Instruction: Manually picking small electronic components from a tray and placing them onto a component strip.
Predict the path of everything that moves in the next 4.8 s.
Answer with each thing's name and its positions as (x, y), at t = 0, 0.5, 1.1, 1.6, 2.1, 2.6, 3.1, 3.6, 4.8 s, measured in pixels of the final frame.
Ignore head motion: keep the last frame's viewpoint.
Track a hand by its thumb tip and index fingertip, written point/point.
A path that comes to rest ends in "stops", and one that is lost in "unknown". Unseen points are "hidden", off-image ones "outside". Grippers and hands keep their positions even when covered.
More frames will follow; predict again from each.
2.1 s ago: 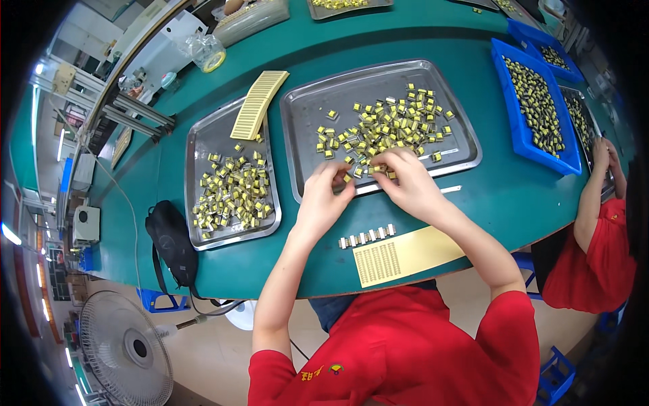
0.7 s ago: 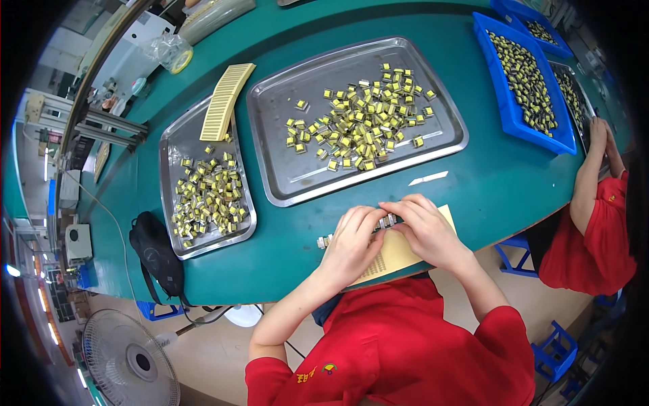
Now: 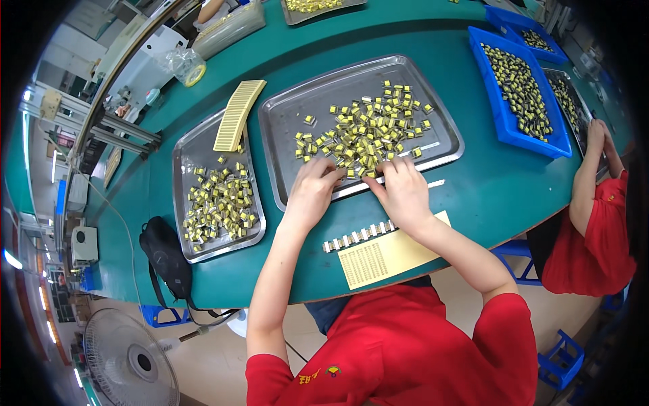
small yellow transformer component: hidden (372, 205) (401, 215) (403, 221) stops
small yellow transformer component: (371, 174) (392, 185) (419, 205) (412, 217) stops
small yellow transformer component: hidden hidden hidden hidden hidden hidden (380, 175) (414, 198) (410, 217)
small yellow transformer component: hidden hidden hidden hidden hidden (374, 159) (392, 172) (437, 196) (417, 214)
left hand: (335, 183)/(340, 170) (375, 211)/(376, 194) (398, 226)/(398, 199) (398, 232)/(404, 208) (400, 232)/(403, 209) (362, 167)/(363, 154) (368, 169)/(372, 165) (408, 206)/(415, 190) (401, 215)/(404, 199)
right hand: (368, 180)/(382, 171) (390, 194)/(396, 180) (421, 212)/(417, 198) (416, 227)/(406, 204) (412, 227)/(403, 204) (377, 158)/(380, 147) (396, 170)/(383, 159) (436, 201)/(426, 189) (425, 212)/(424, 198)

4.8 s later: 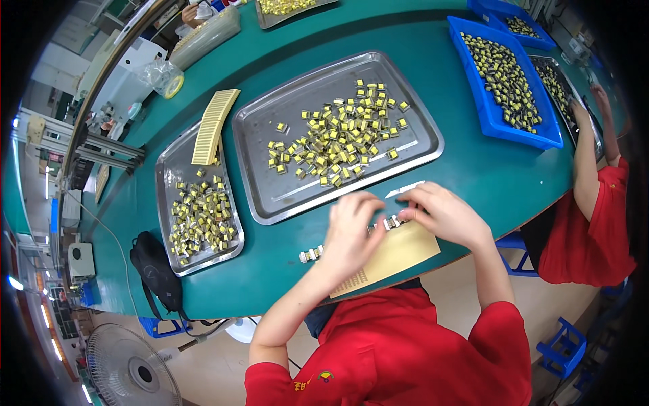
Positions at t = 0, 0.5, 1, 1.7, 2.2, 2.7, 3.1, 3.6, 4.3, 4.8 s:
small yellow transformer component: hidden (333, 178) (305, 217) (294, 254) (298, 258) stops
small yellow transformer component: hidden hidden (371, 186) (417, 205) (415, 210) stops
small yellow transformer component: (393, 155) (393, 155) (393, 155) (393, 155) (393, 155) (395, 155) (406, 170) (422, 202) stops
left hand: (380, 221)/(382, 205) (333, 184)/(328, 172) (295, 219)/(304, 210) (293, 261)/(287, 240) (301, 266)/(300, 243) (303, 264)/(302, 243) (305, 264)/(303, 245) (306, 265)/(306, 247) (311, 267)/(306, 248) (316, 284)/(309, 279)
right hand: (406, 216)/(405, 201) (358, 177)/(364, 166) (379, 174)/(366, 181) (422, 208)/(425, 197) (418, 220)/(424, 206) (409, 151)/(412, 144) (411, 170)/(412, 163) (427, 199)/(426, 194) (425, 200)/(426, 199) (424, 189)/(429, 183)

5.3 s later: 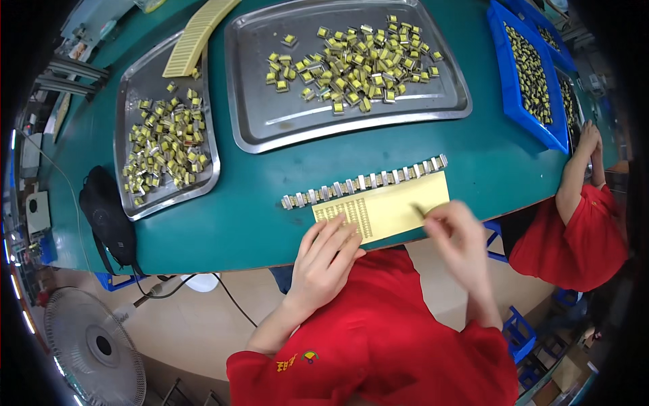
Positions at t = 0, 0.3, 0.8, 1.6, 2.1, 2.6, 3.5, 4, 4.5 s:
thin metal blade: (421, 213) (388, 247) (384, 255) (381, 249) (380, 244) (379, 241) (379, 236) stops
right hand: (429, 223)/(433, 221) (394, 266)/(394, 251) (390, 266)/(390, 257) (387, 260)/(388, 251) (385, 257)/(386, 248) (384, 255)/(385, 247) (384, 250)/(385, 241) stops

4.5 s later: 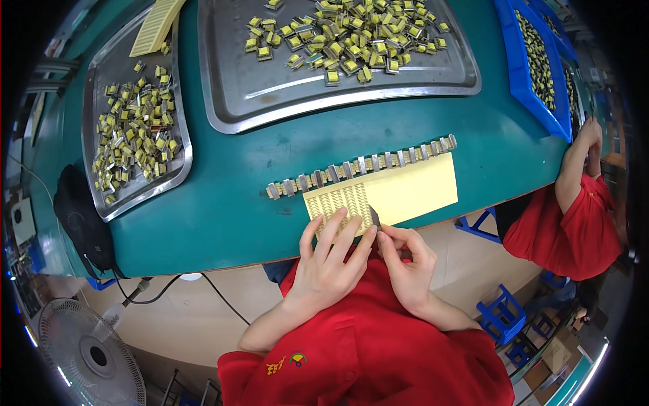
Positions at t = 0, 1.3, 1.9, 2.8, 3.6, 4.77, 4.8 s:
thin metal blade: (376, 222) (371, 226) (341, 176) (312, 176) (309, 183) stops
left hand: (356, 251)/(369, 226) (346, 246)/(355, 226) (299, 216)/(282, 211) (286, 206)/(276, 183) (287, 204)/(270, 178) stops
right hand: (380, 236)/(383, 226) (371, 241)/(375, 239) (363, 182)/(366, 174) (330, 176)/(327, 166) (325, 183)/(322, 174) stops

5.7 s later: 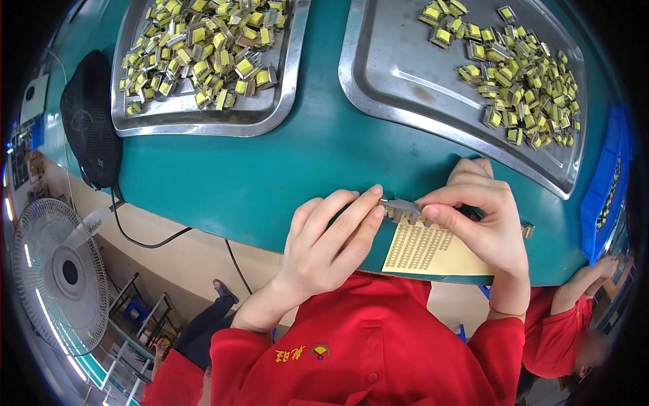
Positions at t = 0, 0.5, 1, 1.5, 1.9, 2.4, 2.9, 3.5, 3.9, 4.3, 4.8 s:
thin metal blade: (405, 206) (407, 205) (419, 210) (418, 209) (417, 207) (416, 206) (430, 201) (428, 210) (426, 209) (425, 208) (431, 198)
left hand: (365, 224)/(374, 208) (363, 218)/(377, 206) (361, 224)/(378, 214) (361, 226)/(385, 218) (361, 226)/(384, 216) (369, 223)/(392, 213) (362, 221)/(387, 214) (373, 226)/(395, 219) stops
right hand: (425, 216)/(426, 204) (428, 208)/(429, 201) (438, 214)/(440, 206) (435, 214)/(438, 205) (436, 210)/(439, 205) (434, 209)/(438, 205) (449, 202)/(451, 199) (445, 212)/(449, 208) (445, 212)/(448, 207) (445, 211)/(447, 206) (451, 201)/(453, 198)

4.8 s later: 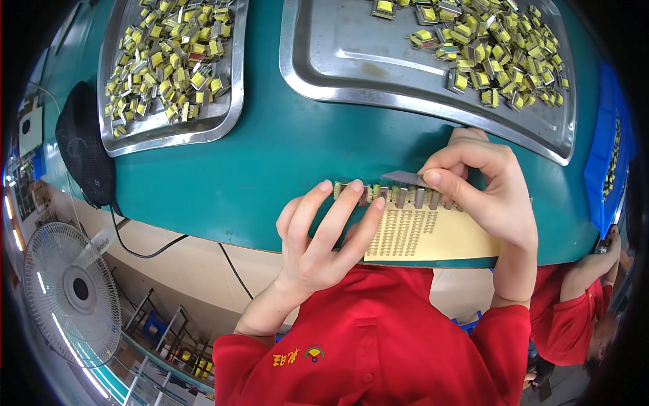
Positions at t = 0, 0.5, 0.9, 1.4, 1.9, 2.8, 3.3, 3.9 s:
thin metal blade: (406, 178) (417, 191) (413, 191) (412, 191) (409, 190) (425, 190) stops
left hand: (352, 214)/(374, 204) (363, 219)/(379, 206) (369, 220)/(384, 212) (368, 221)/(384, 211) (372, 218)/(390, 208) (382, 224)/(400, 212) (384, 223)/(403, 210) (382, 225)/(405, 209)
right hand: (427, 179)/(431, 176) (438, 189)/(442, 184) (436, 191)/(439, 186) (433, 193)/(437, 187) (432, 189)/(437, 184) (443, 187)/(446, 182) stops

